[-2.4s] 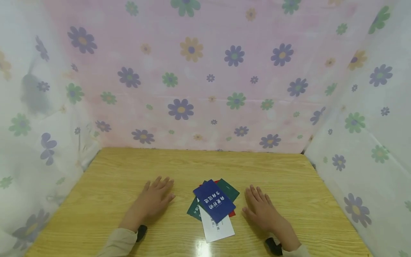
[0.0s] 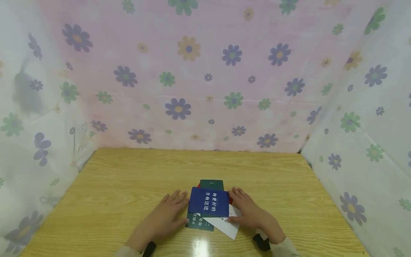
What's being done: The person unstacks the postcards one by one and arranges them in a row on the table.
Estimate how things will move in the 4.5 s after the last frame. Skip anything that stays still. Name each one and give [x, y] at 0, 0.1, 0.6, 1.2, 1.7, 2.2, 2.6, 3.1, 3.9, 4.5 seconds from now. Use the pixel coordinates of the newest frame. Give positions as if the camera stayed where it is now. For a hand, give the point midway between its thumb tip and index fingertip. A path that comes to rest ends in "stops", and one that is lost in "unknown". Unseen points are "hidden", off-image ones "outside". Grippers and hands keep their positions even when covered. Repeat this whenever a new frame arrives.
blue postcard: [209, 202] [209, 202] [208, 201] [207, 202] [206, 203] [206, 202] [207, 200] [206, 196] [207, 184] [206, 173]
left hand: [186, 209] [185, 206] [186, 200] [185, 201] [185, 203] [184, 201] [185, 199] [184, 195] [186, 183] [186, 173]
right hand: [223, 204] [224, 204] [222, 202] [221, 202] [220, 202] [221, 202] [222, 201] [222, 197] [221, 184] [219, 173]

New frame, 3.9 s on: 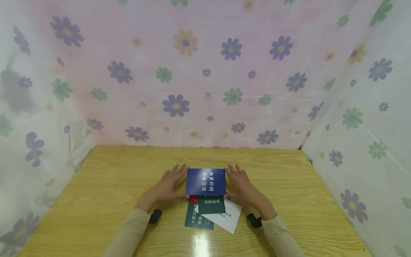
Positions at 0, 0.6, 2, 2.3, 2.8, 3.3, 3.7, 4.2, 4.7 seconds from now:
blue postcard: [206, 182] [205, 171] [206, 158] stops
left hand: [185, 182] [185, 171] [187, 157] [187, 158] [187, 159] [186, 163] [191, 180] [198, 198] [200, 207]
right hand: [220, 182] [219, 171] [216, 157] [216, 158] [216, 157] [214, 163] [211, 179] [211, 206] [212, 217]

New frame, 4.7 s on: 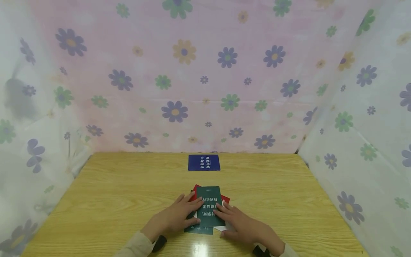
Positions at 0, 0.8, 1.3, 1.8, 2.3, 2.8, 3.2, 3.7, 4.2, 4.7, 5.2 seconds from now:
dark green postcard: [210, 206] [210, 212] [207, 216] [206, 216] [206, 216] [205, 217] [205, 217] [204, 217] [204, 216] [205, 212] [206, 211]
white postcard: [218, 223] [216, 204] [213, 208] stops
red postcard: [208, 203] [207, 216] [203, 219] stops
left hand: [199, 212] [200, 235] [184, 218] [184, 216] [183, 217] [182, 216] [182, 218] [181, 219] [182, 216] [182, 212] [182, 211]
right hand: [212, 222] [212, 216] [216, 215] [221, 214] [220, 215] [220, 215] [220, 215] [219, 213] [221, 213] stops

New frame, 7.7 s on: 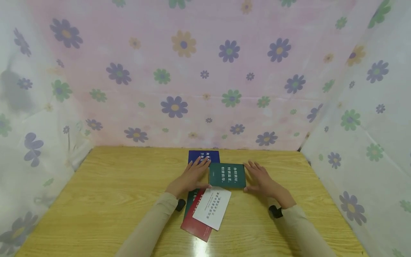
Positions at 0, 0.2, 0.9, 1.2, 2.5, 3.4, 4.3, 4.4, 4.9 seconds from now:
dark green postcard: [227, 176] [230, 172] [235, 164] [236, 161] stops
white postcard: [212, 206] [212, 206] [212, 206] [212, 206] [212, 206] [212, 206] [209, 213] [207, 213] [201, 214]
left hand: [207, 173] [210, 169] [216, 161] [218, 160] [218, 159] [205, 184] [194, 227] [190, 226] [180, 221]
right hand: [240, 176] [242, 172] [245, 164] [247, 162] [245, 160] [218, 200] [212, 231] [209, 240] [215, 217]

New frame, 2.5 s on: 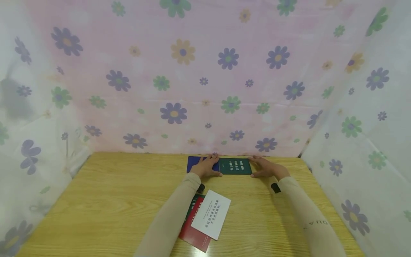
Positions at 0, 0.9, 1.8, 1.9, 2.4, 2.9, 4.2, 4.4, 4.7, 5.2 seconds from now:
white postcard: [211, 214] [211, 214] [208, 221] [206, 222] [200, 223] [200, 222] [199, 223] [199, 223] [198, 223] [195, 222]
left hand: [217, 165] [204, 191] [193, 237] [189, 236] [179, 230] [176, 227] [175, 226] [175, 226] [173, 226] [171, 226]
right hand: [245, 166] [217, 208] [211, 240] [208, 250] [214, 226] [213, 218] [213, 219] stops

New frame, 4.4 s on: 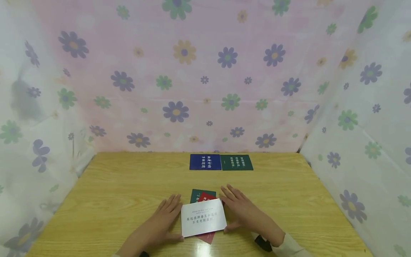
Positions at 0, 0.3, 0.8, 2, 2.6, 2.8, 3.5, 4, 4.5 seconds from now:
white postcard: [204, 217] [202, 217] [199, 216] [190, 209] [183, 202] [180, 200] [174, 191] [173, 183] [171, 175]
left hand: [180, 220] [179, 220] [177, 219] [167, 209] [160, 202] [158, 201] [153, 192] [152, 183] [151, 176]
right hand: [217, 213] [217, 214] [215, 215] [205, 207] [197, 200] [195, 199] [189, 190] [187, 182] [183, 174]

